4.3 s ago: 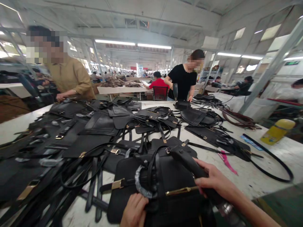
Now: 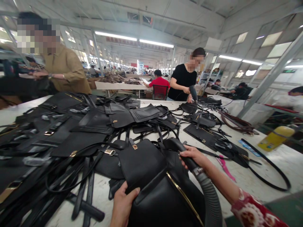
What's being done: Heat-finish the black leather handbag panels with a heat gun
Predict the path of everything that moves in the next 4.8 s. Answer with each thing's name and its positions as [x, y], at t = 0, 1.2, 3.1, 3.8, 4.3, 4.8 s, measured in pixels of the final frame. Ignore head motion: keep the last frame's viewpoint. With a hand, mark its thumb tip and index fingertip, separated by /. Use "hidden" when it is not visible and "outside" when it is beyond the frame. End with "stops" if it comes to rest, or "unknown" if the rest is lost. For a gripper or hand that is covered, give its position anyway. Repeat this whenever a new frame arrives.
black nozzle tool with gray hose: [186, 156] [197, 206] outside [199, 219] [191, 172] [201, 185]
black leather handbag panel: [156, 183] [138, 182] [143, 174] hidden hidden [140, 178]
left hand: [140, 186]/[136, 175] [119, 170]/[110, 166] [174, 226]/[173, 225] unknown
right hand: [181, 155]/[179, 153] outside/[194, 199] outside outside/[190, 208] [189, 173]/[188, 168] [201, 191]/[195, 178]

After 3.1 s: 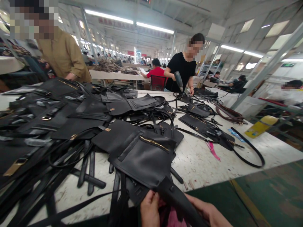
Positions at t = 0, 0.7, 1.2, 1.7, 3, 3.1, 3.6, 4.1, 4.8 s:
black nozzle tool with gray hose: [179, 202] [181, 181] [180, 151] [187, 160] [178, 166] [188, 163] [164, 154] [156, 151] [164, 146]
black leather handbag panel: [137, 154] hidden hidden [135, 157] [132, 155] [128, 150] [126, 152] [123, 148] [128, 153]
right hand: outside/[172, 196] [187, 199]/[176, 175] [178, 152]/[178, 148] [186, 164]/[183, 156] [180, 186]/[178, 157] [186, 177]/[186, 154] [168, 176]/[166, 150] [161, 171]/[155, 148] [166, 159]/[162, 141]

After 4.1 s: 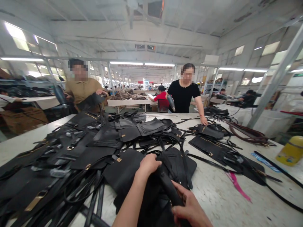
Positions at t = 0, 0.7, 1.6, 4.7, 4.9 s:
black nozzle tool with gray hose: [168, 186] [176, 180] [196, 203] [211, 213] [218, 220]
black leather handbag panel: [135, 180] [139, 188] [115, 166] [150, 127] [150, 127]
black leather handbag panel: [171, 195] [171, 195] [171, 195] [158, 184] [160, 189]
left hand: [158, 164]/[159, 162] [165, 183]/[167, 175] [99, 157]/[95, 154] [142, 190]/[156, 182] [144, 191]/[152, 191]
right hand: [175, 215]/[167, 182] [179, 198]/[174, 173] [199, 224]/[198, 195] outside/[216, 213] outside/[217, 214]

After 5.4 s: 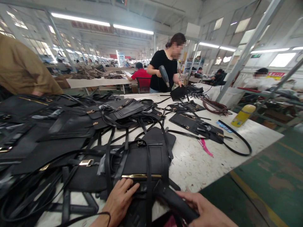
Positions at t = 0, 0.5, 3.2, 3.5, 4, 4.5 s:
black nozzle tool with gray hose: [178, 204] [182, 166] [176, 159] [182, 163] [165, 156] [125, 153]
black leather handbag panel: [140, 180] [140, 183] [136, 177] [135, 177] [136, 178] [125, 181]
left hand: [129, 192]/[140, 185] [128, 203]/[133, 205] unknown
right hand: outside/[169, 197] [186, 178]/[177, 161] [177, 171]/[175, 152] [181, 171]/[177, 154] [164, 167]/[161, 148] [121, 155]/[120, 152]

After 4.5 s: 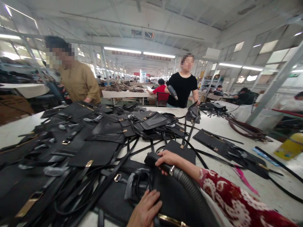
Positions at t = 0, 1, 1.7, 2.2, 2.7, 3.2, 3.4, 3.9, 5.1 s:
black nozzle tool with gray hose: [161, 164] [176, 178] [161, 170] [166, 170] [168, 191] [163, 201] [152, 206] [154, 203] outside
black leather handbag panel: [159, 195] [159, 195] [162, 199] [162, 205] [163, 208] [161, 206] [160, 205] [160, 203] [163, 187]
left hand: [155, 216]/[163, 204] [142, 198]/[154, 193] [145, 178]/[146, 170] [145, 173]/[146, 170] [145, 170]/[144, 171] [146, 169]/[143, 168] [146, 169]/[144, 168] [145, 171]/[144, 169] [140, 164]/[138, 163]
right hand: [158, 165]/[155, 161] [180, 190]/[174, 168] [167, 181]/[158, 172] [165, 180]/[160, 161] [175, 213]/[161, 187] [173, 226]/[160, 191] outside/[152, 206] [164, 226]/[152, 193] outside/[163, 221]

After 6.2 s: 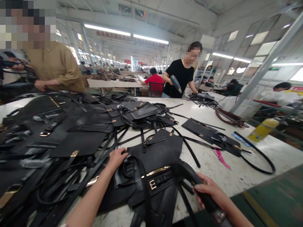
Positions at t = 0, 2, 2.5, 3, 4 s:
black nozzle tool with gray hose: [192, 177] hidden hidden [168, 170] [131, 173]
black leather handbag panel: [149, 170] [146, 186] hidden hidden [146, 173]
left hand: [127, 153]/[127, 153] [130, 172]/[133, 169] unknown

